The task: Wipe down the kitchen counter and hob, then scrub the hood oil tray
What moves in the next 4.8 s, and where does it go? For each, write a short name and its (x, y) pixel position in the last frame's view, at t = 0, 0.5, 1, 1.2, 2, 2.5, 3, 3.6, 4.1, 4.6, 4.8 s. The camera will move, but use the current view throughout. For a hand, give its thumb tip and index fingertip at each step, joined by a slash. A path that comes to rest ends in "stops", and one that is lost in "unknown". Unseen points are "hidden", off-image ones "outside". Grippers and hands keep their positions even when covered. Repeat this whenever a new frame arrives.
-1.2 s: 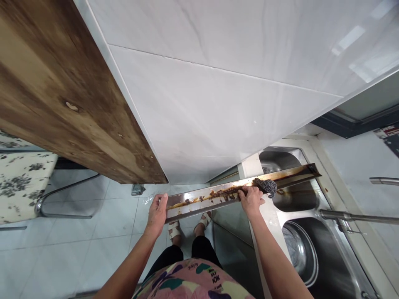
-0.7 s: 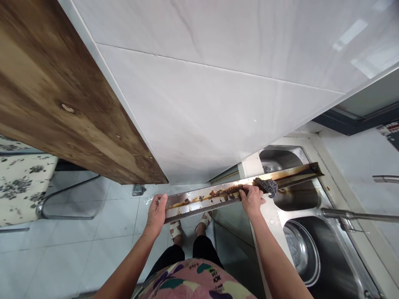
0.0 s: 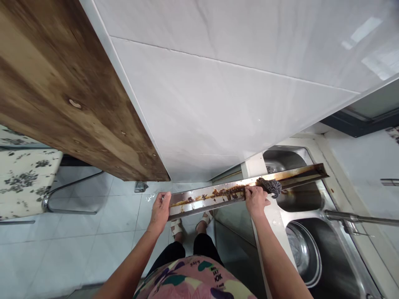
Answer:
right hand: (248, 189)/(245, 190) (243, 190)/(245, 190) (241, 191)/(246, 190) (240, 190)/(245, 190) (245, 196)/(241, 191) (249, 195)/(246, 189) (249, 194)/(245, 189) (242, 194)/(239, 190) (240, 196)/(235, 191) (239, 198)/(234, 192) (241, 197)/(238, 191)

